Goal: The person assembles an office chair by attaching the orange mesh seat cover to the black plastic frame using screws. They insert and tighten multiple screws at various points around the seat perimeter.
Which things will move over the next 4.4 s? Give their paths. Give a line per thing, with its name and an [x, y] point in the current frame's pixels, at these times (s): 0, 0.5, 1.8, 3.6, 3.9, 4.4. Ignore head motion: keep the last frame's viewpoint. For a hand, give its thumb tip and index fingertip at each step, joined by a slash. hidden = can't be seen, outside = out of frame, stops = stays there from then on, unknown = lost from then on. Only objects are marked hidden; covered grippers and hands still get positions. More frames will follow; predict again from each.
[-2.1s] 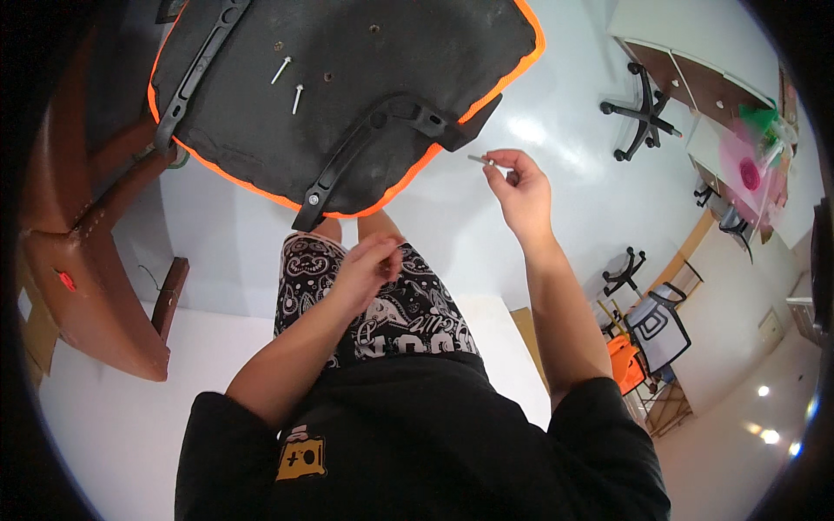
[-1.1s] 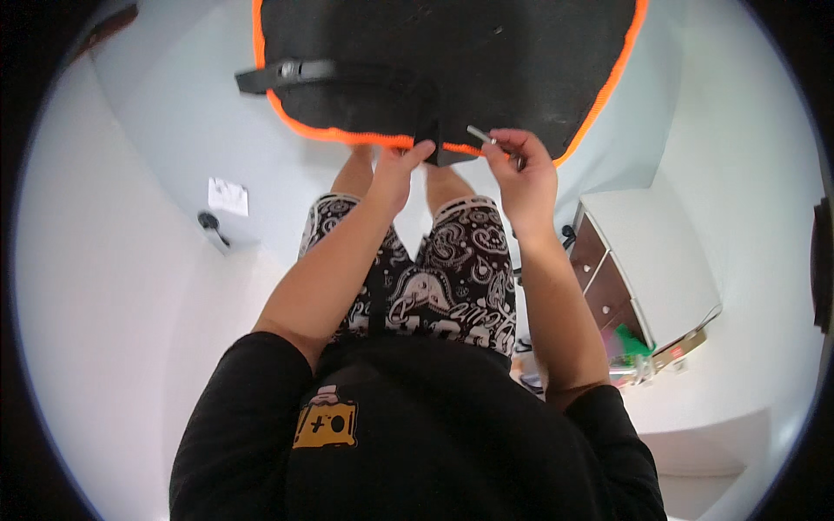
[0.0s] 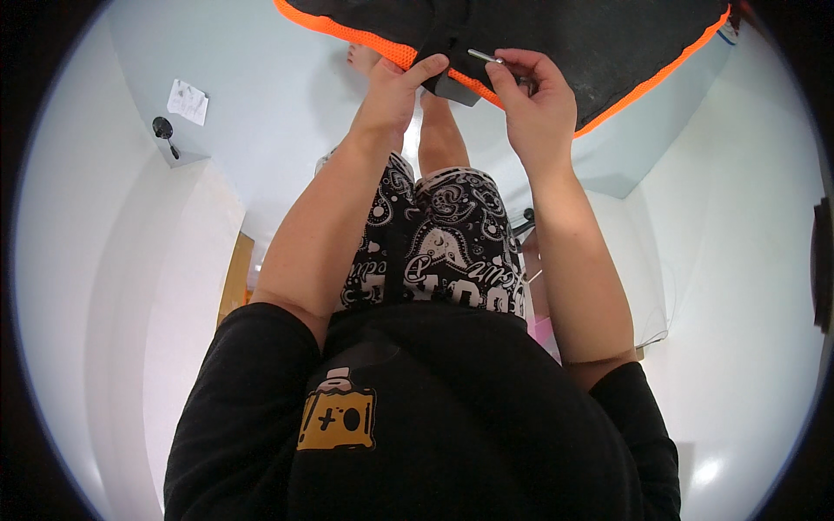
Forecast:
black plastic armrest: [450, 29] [444, 31] outside [541, 4] outside outside
silver screw: [483, 56] [469, 41] hidden hidden hidden hidden
left hand: [442, 61]/[437, 40] [437, 58]/[430, 36] [473, 69]/[461, 43] [509, 92]/[502, 59] stops
right hand: [491, 67]/[499, 57] [475, 55]/[484, 41] [469, 52]/[501, 64] [516, 65]/[532, 89] [520, 58]/[545, 77] [530, 70]/[555, 81]

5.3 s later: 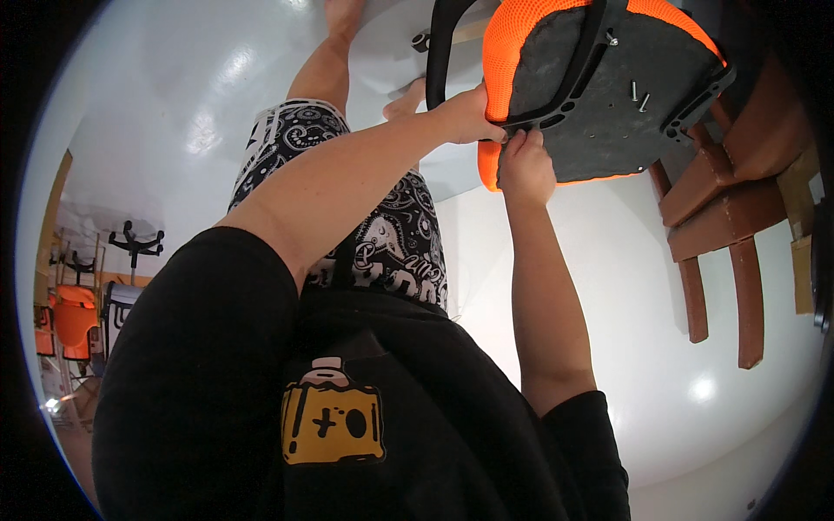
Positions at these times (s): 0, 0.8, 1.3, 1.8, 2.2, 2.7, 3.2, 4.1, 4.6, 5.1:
black plastic armrest: [573, 91] [575, 88] [574, 89] [571, 83] [560, 84] stops
left hand: [502, 137]/[507, 96] [499, 137]/[500, 95] [497, 136]/[499, 96] [505, 129]/[496, 88] [497, 131]/[488, 98] [491, 130]/[485, 104] [488, 133]/[480, 109] [488, 139]/[483, 107] stops
right hand: [520, 129]/[523, 142] [524, 134]/[526, 147] [523, 130]/[515, 147] [519, 128]/[500, 143] [505, 130]/[516, 143] [501, 130]/[512, 145] [499, 128]/[508, 143] [505, 135]/[515, 143] [511, 130]/[515, 145] [512, 131]/[509, 139]

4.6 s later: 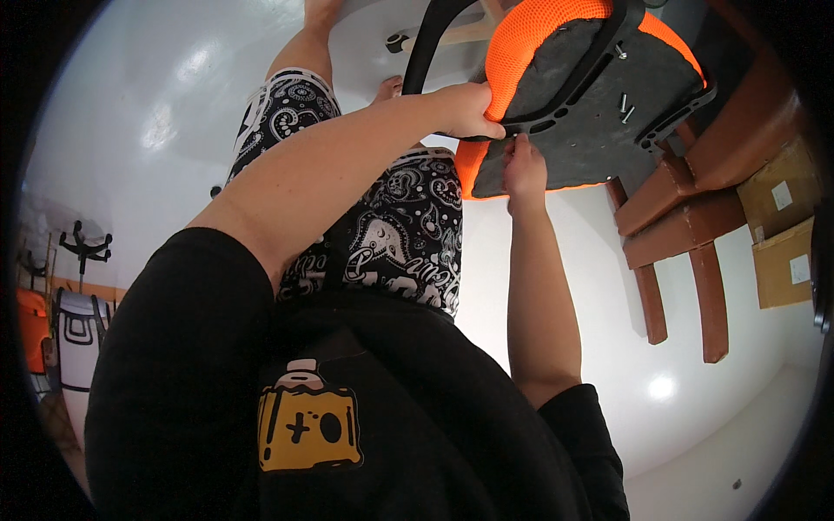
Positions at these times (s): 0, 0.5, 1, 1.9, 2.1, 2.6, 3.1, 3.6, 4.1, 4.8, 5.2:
metal hex key: hidden hidden hidden [518, 149] [517, 149] [516, 146] [497, 153] [520, 131] [517, 148] [502, 141] [527, 131]
right hand: [518, 133]/[517, 149] [516, 135]/[509, 143] [513, 139]/[505, 147] [526, 152]/[524, 151] [526, 152]/[520, 150] [536, 154]/[524, 148] [506, 145]/[511, 147] [526, 134]/[519, 132] [518, 154]/[517, 157] [483, 145]/[511, 145] [532, 126]/[540, 126]

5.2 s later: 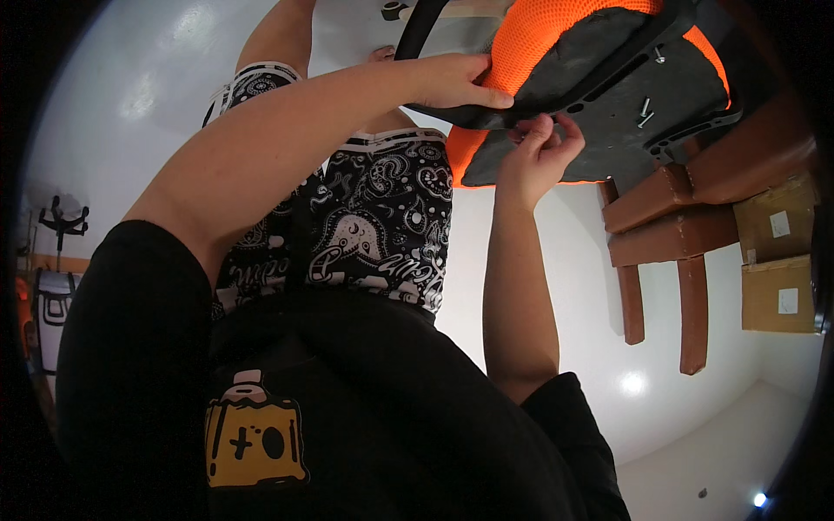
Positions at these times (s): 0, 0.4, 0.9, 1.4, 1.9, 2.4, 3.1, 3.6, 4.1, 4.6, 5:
black plastic armrest: [589, 94] [584, 92] [584, 94] [584, 95] [589, 95] [589, 95] [594, 91] [635, 40] [622, 92] [556, 123] [532, 156]
silver screw: [516, 127] [514, 129] [511, 132] [513, 132] [519, 134] [519, 135] [398, 138] stops
silver screw: [659, 57] [659, 57] [659, 57] [659, 57] [659, 57] [659, 57] [659, 57] [659, 57] [659, 57] [605, 111] [568, 147]
metal hex key: [537, 121] [528, 136] [522, 140] [519, 144] [505, 139] [503, 135] [582, 100] [568, 105] [551, 111] [515, 146] hidden
left hand: [504, 109]/[499, 77] [510, 134]/[475, 80] [498, 136]/[460, 114] [492, 134]/[472, 110] [488, 137]/[461, 111] [476, 144]/[470, 99] [498, 139]/[470, 95] outside [645, 48]/[680, 9] [607, 111]/[637, 56] [570, 138]/[598, 81]
right hand: [543, 116]/[551, 117] [555, 129]/[561, 123] [510, 135]/[528, 135] [508, 138]/[525, 148] [526, 132]/[519, 134] [497, 137]/[520, 137] [566, 134]/[569, 128] [579, 58]/[596, 48] [567, 120]/[569, 111] [517, 145]/[520, 135] [554, 145]/[555, 144]

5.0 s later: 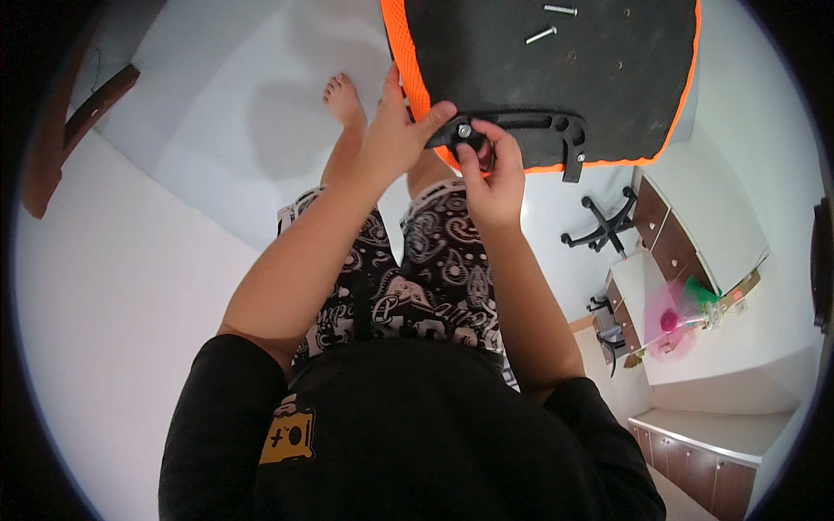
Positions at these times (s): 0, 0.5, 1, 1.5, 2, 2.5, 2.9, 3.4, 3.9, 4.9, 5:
black plastic armrest: [521, 121] [533, 115] [506, 122] [485, 128] [475, 132] [473, 130] [469, 132] [465, 137] [468, 137] [474, 133] [475, 133]
silver screw: [464, 132] [495, 120] [477, 148] [434, 161] [449, 163] [431, 168] [427, 172] [420, 170] [408, 175] [388, 173] [389, 172]
left hand: [461, 117]/[401, 62] [453, 137]/[431, 96] [432, 141]/[422, 108] [411, 145]/[401, 108] [405, 165]/[406, 130] [397, 148]/[381, 135] [368, 136]/[401, 152] [368, 148]/[389, 148] [358, 146]/[396, 148] [371, 148]/[392, 149] [375, 147]/[396, 150]
right hand: [464, 147]/[475, 130] [489, 133]/[499, 124] [477, 159]/[483, 154] [447, 166]/[450, 158] [462, 160]/[466, 154] [443, 171]/[444, 162] [440, 172]/[441, 165] [435, 173]/[435, 165] [421, 179]/[425, 168] [395, 169]/[402, 160] [396, 166]/[403, 158]

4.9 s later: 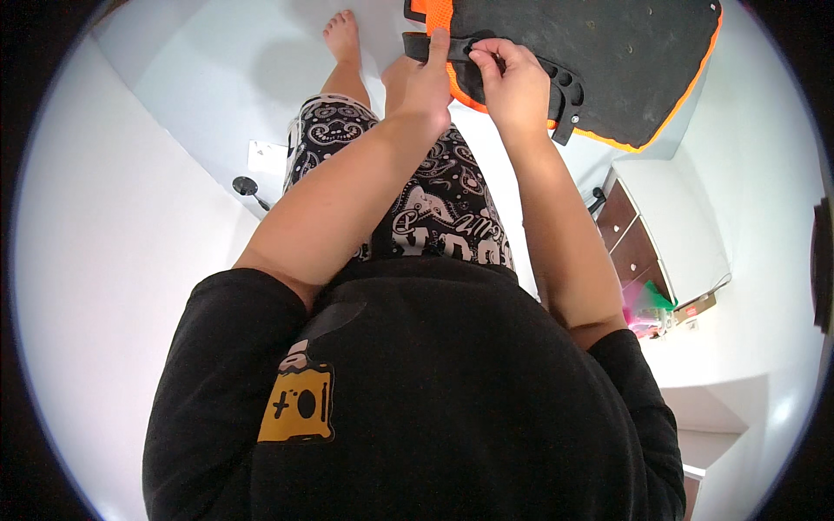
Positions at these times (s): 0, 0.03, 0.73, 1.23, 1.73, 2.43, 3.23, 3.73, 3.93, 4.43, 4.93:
black plastic armrest: [537, 61] [538, 61] [566, 80] [564, 84] [428, 44] [431, 41] [579, 83] [585, 77] [598, 86] [520, 49] [496, 61]
silver screw: [472, 51] [473, 51] [471, 36] [470, 45] [465, 47] [475, 45] [506, 56] [520, 45] [513, 41] [532, 52] hidden
left hand: [440, 37]/[446, 54] [445, 37]/[451, 56] [459, 25]/[459, 41] [461, 40]/[458, 35] [452, 38]/[450, 37] [451, 27]/[457, 47] [440, 32]/[492, 40] [517, 48]/[530, 62] [508, 39]/[516, 54] [506, 37]/[515, 56] [529, 62]/[522, 87]
right hand: [475, 53]/[483, 49] [477, 52]/[484, 47] [473, 43]/[485, 37] [491, 44]/[489, 36] [481, 57]/[480, 50] [490, 54]/[489, 48] [526, 48]/[527, 53] [539, 44]/[535, 53] [524, 43]/[538, 53] [534, 53]/[544, 48] [534, 74]/[548, 69]

